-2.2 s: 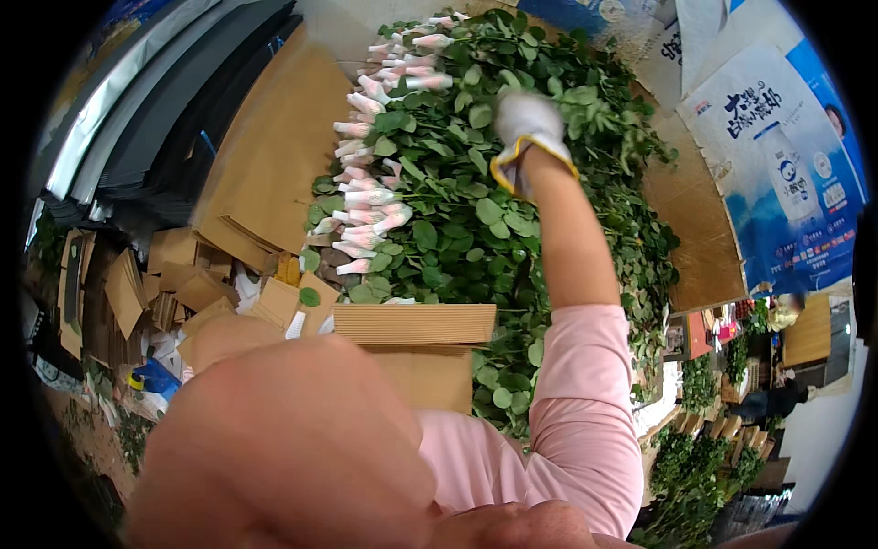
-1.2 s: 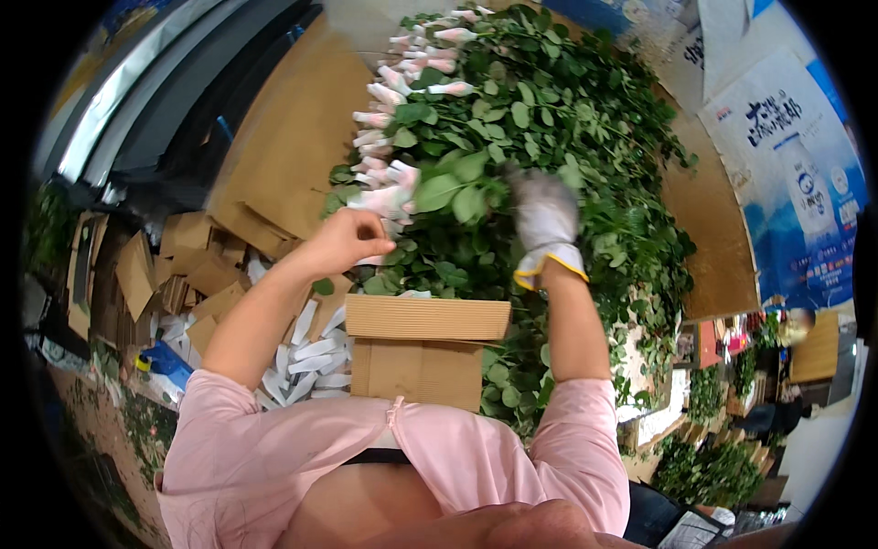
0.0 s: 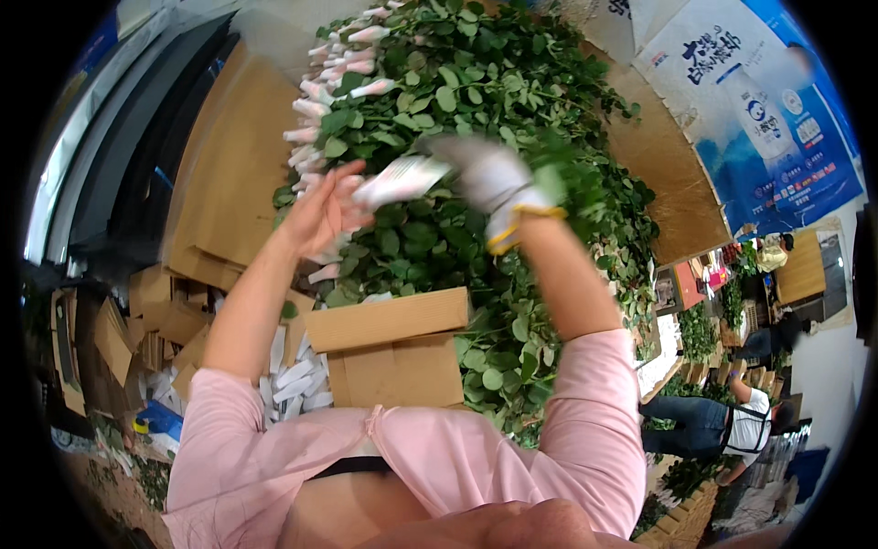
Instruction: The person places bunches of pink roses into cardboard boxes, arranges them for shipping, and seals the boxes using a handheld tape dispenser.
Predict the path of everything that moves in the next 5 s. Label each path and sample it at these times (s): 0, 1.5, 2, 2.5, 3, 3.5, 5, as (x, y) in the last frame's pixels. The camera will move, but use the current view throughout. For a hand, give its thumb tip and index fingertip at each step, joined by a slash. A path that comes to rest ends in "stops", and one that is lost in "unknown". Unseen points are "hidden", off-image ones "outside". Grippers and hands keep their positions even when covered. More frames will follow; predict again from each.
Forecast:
bunch of pink roses: (460, 167) (528, 26) (549, 80) (690, 70) (609, 93) (449, 210) (615, 150)
pink rose in white net sleeve: hidden (375, 177) (352, 196) (368, 228) (357, 112) (418, 154) hidden
left hand: (342, 174)/(363, 165) (345, 202)/(366, 166) (351, 195)/(357, 181) (381, 243)/(385, 215) (359, 138)/(368, 100) (410, 182)/(415, 139) (247, 263)/(250, 234)
right hand: (464, 168)/(422, 143) (526, 9)/outside (545, 77)/(518, 31) (683, 40)/(675, 38) (645, 55)/(640, 32) (455, 188)/(443, 152) (638, 99)/(603, 46)

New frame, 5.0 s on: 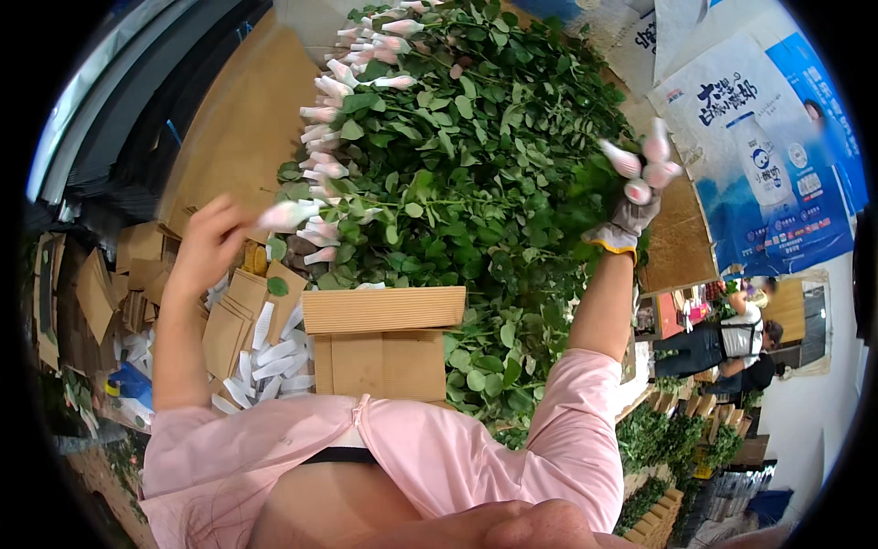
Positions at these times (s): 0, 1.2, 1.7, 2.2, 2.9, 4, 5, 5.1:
bunch of pink roses: (628, 178) (343, 323) (370, 282) (421, 356) (404, 359) (390, 362) (410, 373) (413, 373)
left hand: (249, 232)/(258, 203) (318, 354)/(289, 318) (316, 419)/(292, 382) (339, 370)/(345, 363) (357, 404)/(365, 391) (357, 393)/(363, 381) (354, 383)/(361, 373) (354, 383)/(362, 375)
right hand: (656, 137)/(633, 85) (369, 299)/(347, 279) (386, 277)/(375, 254) (453, 345)/(446, 294) (395, 391)/(390, 379) (392, 385)/(398, 383) (407, 312)/(398, 299) (413, 305)/(406, 301)

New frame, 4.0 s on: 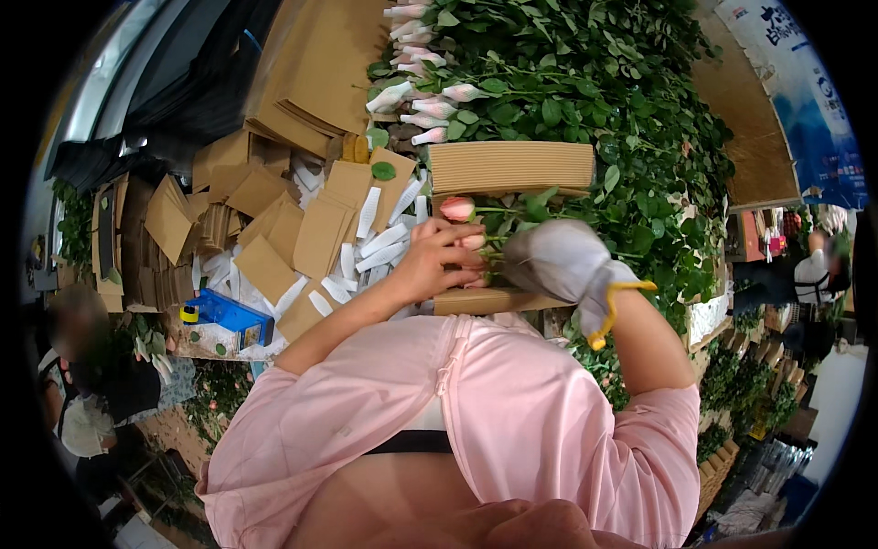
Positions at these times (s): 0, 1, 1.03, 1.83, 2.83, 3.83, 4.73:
bunch of pink roses: (508, 240) (528, 253) (531, 253) (526, 253) (512, 262) (507, 269) (501, 252)
long-stemmed pink rose: hidden hidden hidden outside (492, 225) (496, 246) (476, 205)
left hand: (471, 277)/(479, 262) (468, 266)/(476, 255) (469, 267)/(477, 257) (459, 258)/(463, 224) (473, 251)/(478, 216) (482, 258)/(480, 242) (476, 254)/(481, 225)
right hand: (512, 263)/(516, 263) (530, 180)/(519, 169) (535, 174)/(525, 172) (647, 0)/(650, 4) (548, 226)/(534, 206) (535, 254)/(529, 238) (528, 211)/(524, 202)

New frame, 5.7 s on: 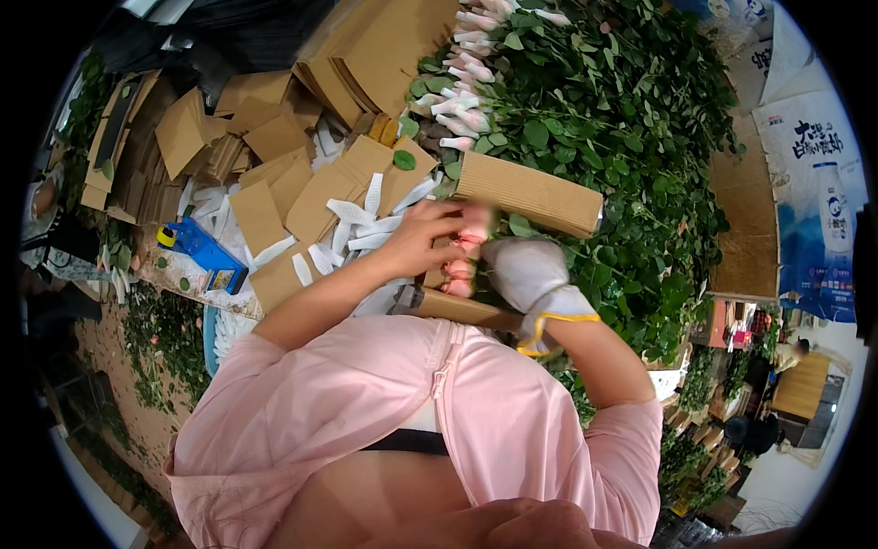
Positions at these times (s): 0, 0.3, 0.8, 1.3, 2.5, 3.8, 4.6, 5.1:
bunch of pink roses: (480, 270) (481, 265) (484, 263) (486, 258) (478, 251) hidden hidden hidden
corrugated cardboard wrapper: (514, 231) (514, 231) (514, 231) (514, 231) (514, 231) (502, 272) (504, 254) (502, 254)
small flat cardboard sheet: (322, 203) (322, 203) (322, 203) (322, 203) (433, 262) (477, 266) hidden hidden
left hand: (458, 247)/(468, 222) (454, 278)/(468, 253) (457, 278)/(471, 247) (457, 284)/(470, 251) (416, 269)/(439, 175) (457, 263)/(501, 229) (456, 271)/(474, 228) (473, 232)/(484, 223)
right hand: (500, 268)/(500, 263) (507, 256)/(508, 249) (498, 248)/(506, 243) (478, 287)/(477, 287) (473, 289)/(483, 227) (487, 270)/(487, 252) (482, 231)/(486, 219) (547, 266)/(569, 223)

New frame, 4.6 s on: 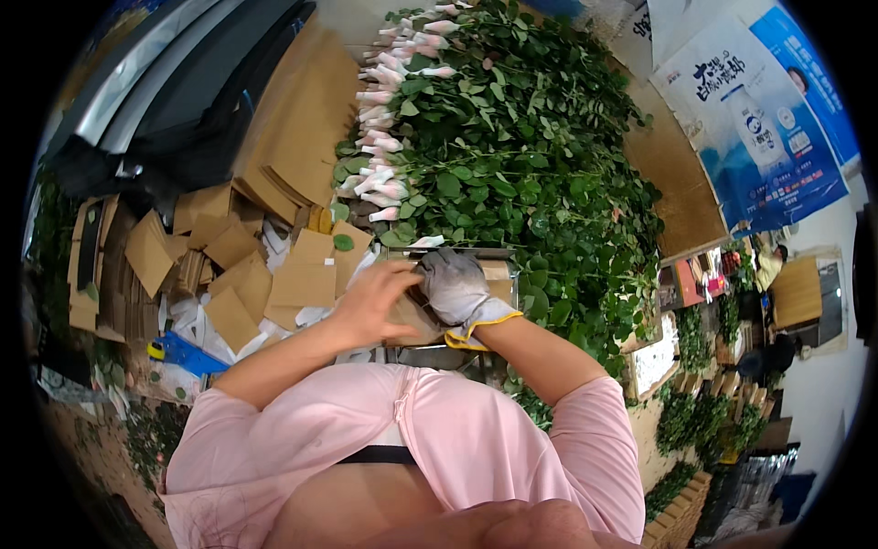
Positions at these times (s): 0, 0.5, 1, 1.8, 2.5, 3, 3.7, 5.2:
corrugated cardboard wrapper: (446, 295) (445, 295) (433, 297) (434, 295) (442, 298) (426, 298) (430, 285) (445, 295)
grey metal stapler: hidden hidden (387, 361) (312, 357) (383, 302) (379, 358) (369, 337) (507, 261)
left hand: (411, 322)/(414, 281) (416, 284)/(423, 274) (379, 334)/(367, 308) (321, 382)/(330, 363) (371, 332)/(377, 293) (354, 378)/(363, 343) (347, 329)/(355, 311) (471, 313)/(478, 270)
right hand: (423, 282)/(424, 271) (487, 293)/(491, 250) (414, 278)/(411, 256) (417, 281)/(412, 261) (425, 279)/(417, 261) (430, 265)/(418, 253) (457, 264)/(447, 244) (529, 289)/(510, 254)

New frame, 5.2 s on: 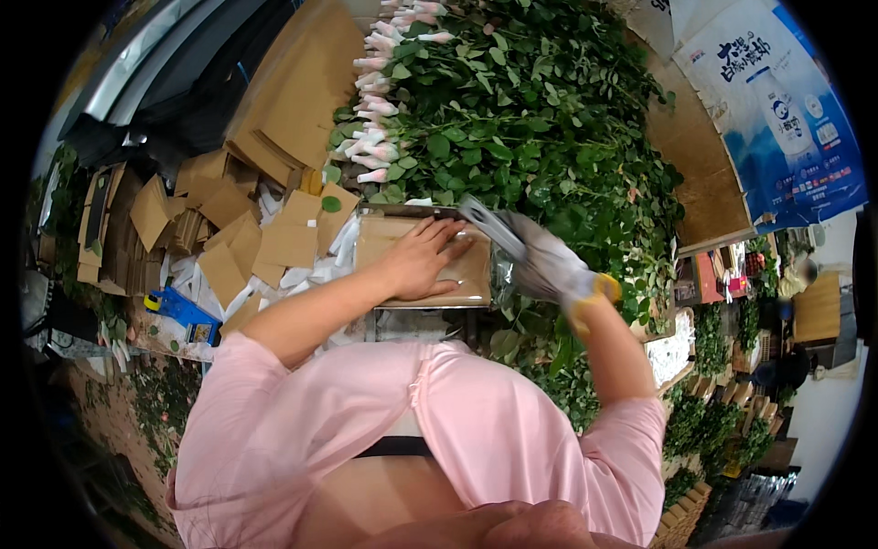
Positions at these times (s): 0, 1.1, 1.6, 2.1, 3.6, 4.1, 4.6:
corrugated cardboard wrapper: (425, 261) (428, 257) (428, 257) (428, 257) (428, 257) (417, 239) (420, 238)
grey metal stapler: (494, 229) (405, 338) hidden hidden (385, 348) (482, 302) (466, 353)
left hand: (455, 284)/(466, 239) (293, 377)/(281, 354) (312, 354)/(290, 338) (363, 498)/(360, 500) (295, 337)/(304, 308) (476, 213)/(469, 214) (491, 218)/(490, 218)
right hand: (516, 262)/(497, 222) (411, 359)/(411, 328) (364, 332)/(373, 325) (353, 328)/(355, 321) (356, 349)/(355, 346) (484, 280)/(476, 294) (458, 341)/(462, 330)

